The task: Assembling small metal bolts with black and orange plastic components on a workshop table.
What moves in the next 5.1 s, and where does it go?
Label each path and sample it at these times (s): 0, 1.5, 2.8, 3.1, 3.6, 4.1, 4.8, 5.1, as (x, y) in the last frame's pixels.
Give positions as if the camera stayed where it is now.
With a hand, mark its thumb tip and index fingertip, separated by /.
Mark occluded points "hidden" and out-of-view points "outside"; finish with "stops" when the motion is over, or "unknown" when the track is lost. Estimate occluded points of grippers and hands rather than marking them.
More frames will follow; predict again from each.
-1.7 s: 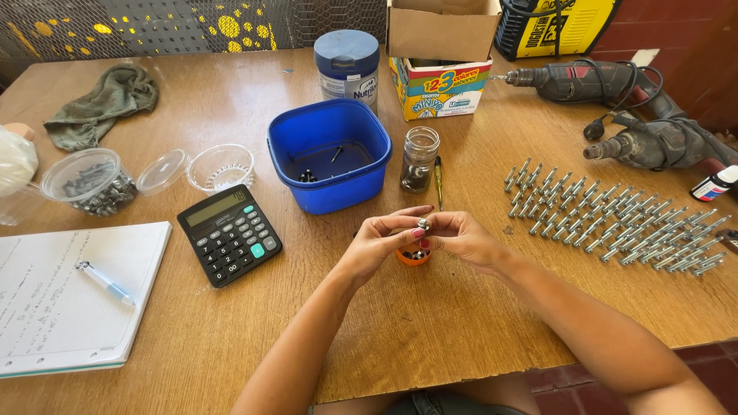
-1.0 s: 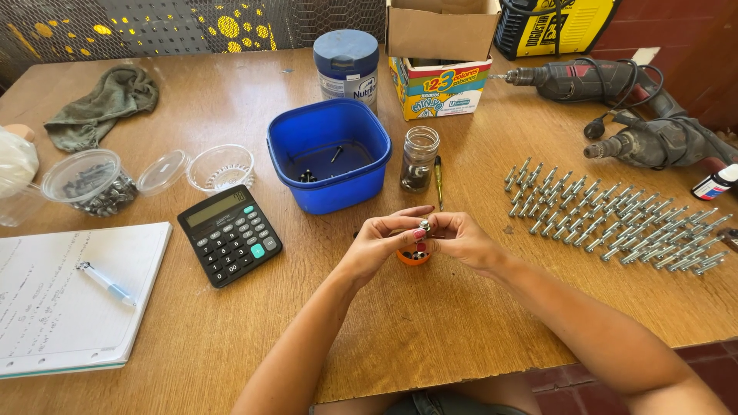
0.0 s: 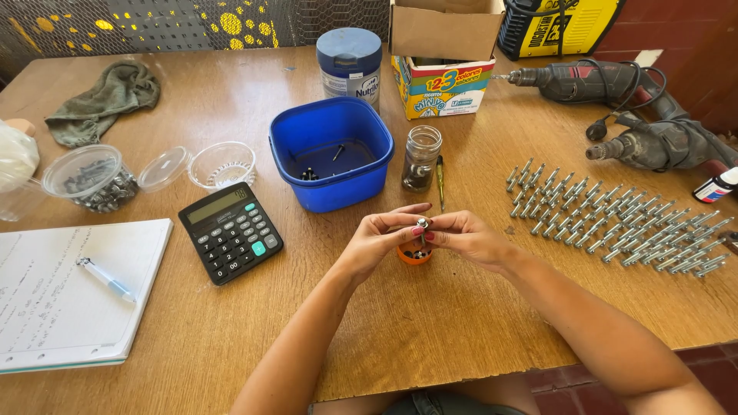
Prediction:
silver bolt fitted with a black washer: (422, 224) (422, 224) (378, 157) hidden hidden hidden hidden hidden
silver hex-head bolt: hidden hidden hidden hidden hidden (513, 161) (482, 132) (458, 146)
left hand: (427, 232)/(432, 219) (428, 233)/(429, 216) (422, 258)/(416, 254) (418, 258)/(416, 254) (417, 257)/(413, 254) (415, 257)/(414, 254) (416, 256)/(422, 248) (415, 254)/(421, 248)
right hand: (425, 235)/(414, 231) (416, 241)/(416, 234) (395, 159)/(382, 152) (492, 152)/(487, 142) (511, 170)/(507, 170) (515, 156)/(508, 158) (479, 139)/(486, 132) (457, 155)/(463, 144)

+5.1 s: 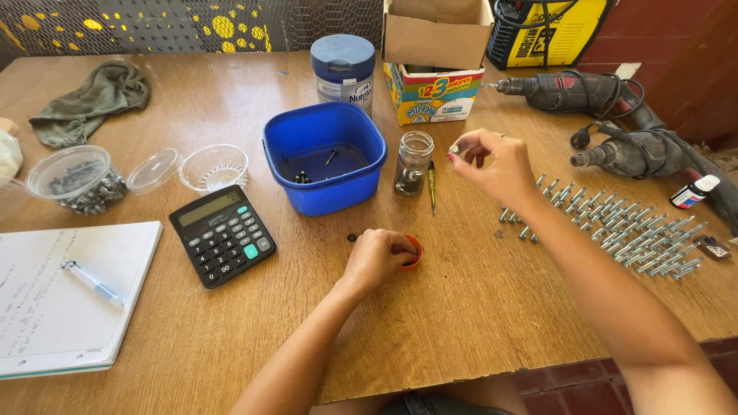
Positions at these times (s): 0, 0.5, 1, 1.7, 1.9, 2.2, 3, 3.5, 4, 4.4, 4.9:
silver hex-head bolt: (453, 151) (423, 212) (415, 215) (416, 213) (411, 216) (413, 213) (412, 219) (415, 216) (412, 223) (413, 216) (411, 214)
left hand: (410, 257)/(416, 251) (405, 230)/(406, 214) (401, 219)/(401, 207) (408, 222)/(406, 209) (411, 226)/(407, 210) (405, 222)/(403, 195) (411, 229)/(412, 209) (411, 226)/(408, 207) (414, 230)/(413, 212) (411, 226)/(410, 209) (408, 224)/(406, 206)
right hand: (452, 160)/(457, 149) (426, 209)/(422, 195) (425, 209)/(428, 204) (428, 208)/(431, 204) (424, 213)/(427, 207) (422, 217)/(424, 209) (424, 214)/(423, 222) (420, 218)/(420, 205) (425, 211)/(424, 234) (421, 221)/(419, 208) (416, 223)/(416, 208)

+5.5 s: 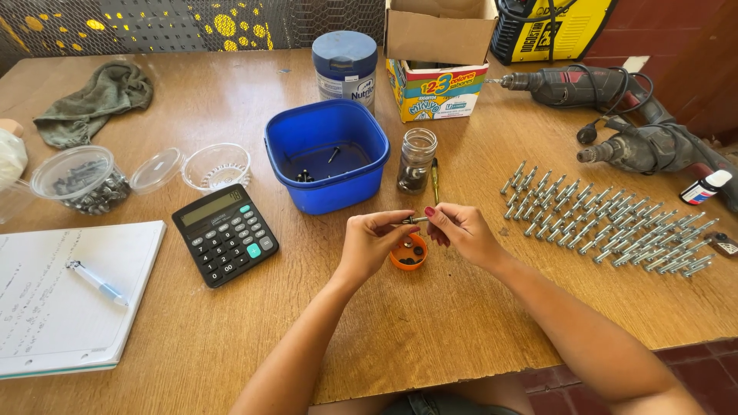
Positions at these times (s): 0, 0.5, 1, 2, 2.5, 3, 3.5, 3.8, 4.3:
right hand: (429, 208)/(427, 232) (425, 217)/(424, 208) (425, 215)/(420, 216) (424, 215)/(419, 215) (424, 212)/(425, 226) (423, 221)/(418, 211) (422, 215)/(428, 244) (418, 220)/(415, 212) (424, 211)/(429, 240)

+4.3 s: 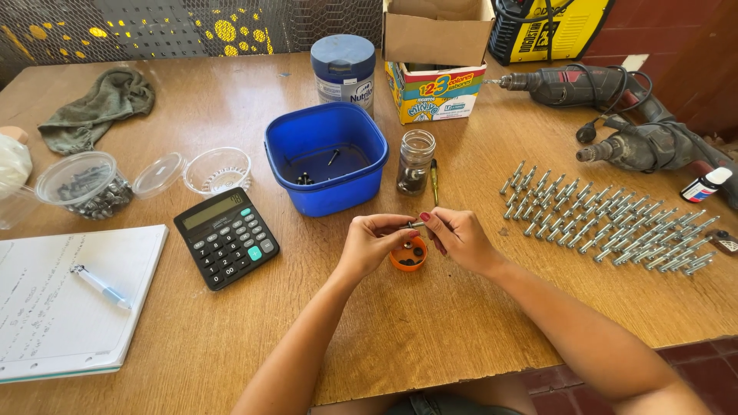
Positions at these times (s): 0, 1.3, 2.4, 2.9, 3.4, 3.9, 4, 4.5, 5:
right hand: (424, 212)/(430, 241) (420, 218)/(419, 219) (426, 213)/(427, 240) (423, 219)/(418, 226) (422, 219)/(418, 223) (423, 216)/(431, 252) (422, 215)/(430, 252) (419, 223)/(418, 225) (419, 222)/(416, 223)

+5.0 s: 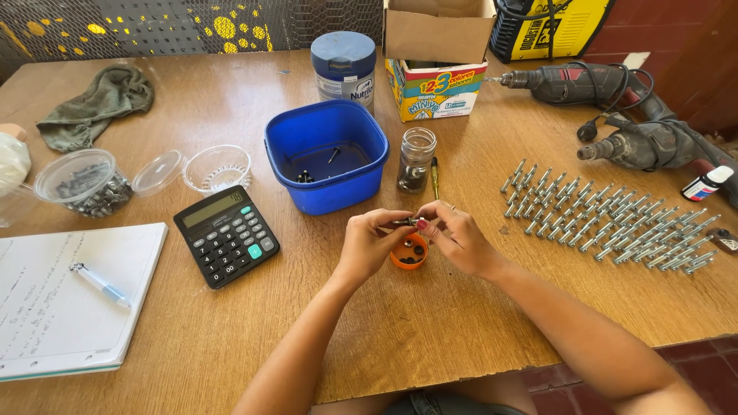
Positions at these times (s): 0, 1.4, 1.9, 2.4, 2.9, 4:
right hand: (420, 219)/(417, 221) (420, 214)/(430, 249) (419, 221)/(418, 224) (416, 230)/(418, 224) (422, 219)/(431, 248) (424, 214)/(418, 230)

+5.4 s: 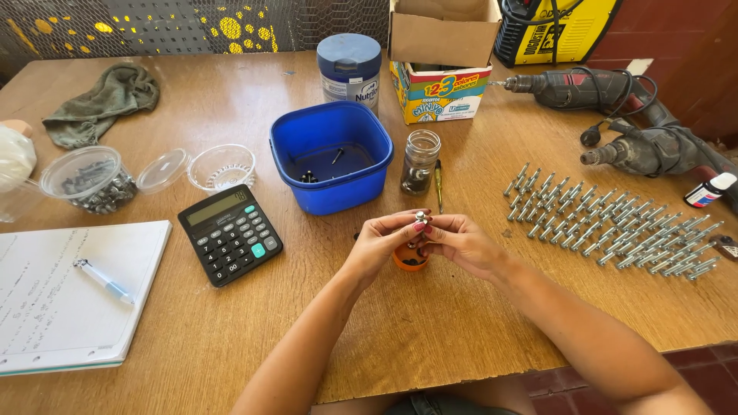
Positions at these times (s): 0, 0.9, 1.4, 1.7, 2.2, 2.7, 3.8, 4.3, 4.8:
right hand: (426, 229)/(413, 226) (426, 230)/(414, 228) (421, 241)/(418, 232) (429, 232)/(408, 232) (423, 235)/(419, 233) (426, 234)/(409, 229) (418, 237)/(415, 232) (418, 233)/(409, 226) (415, 242)/(419, 234)

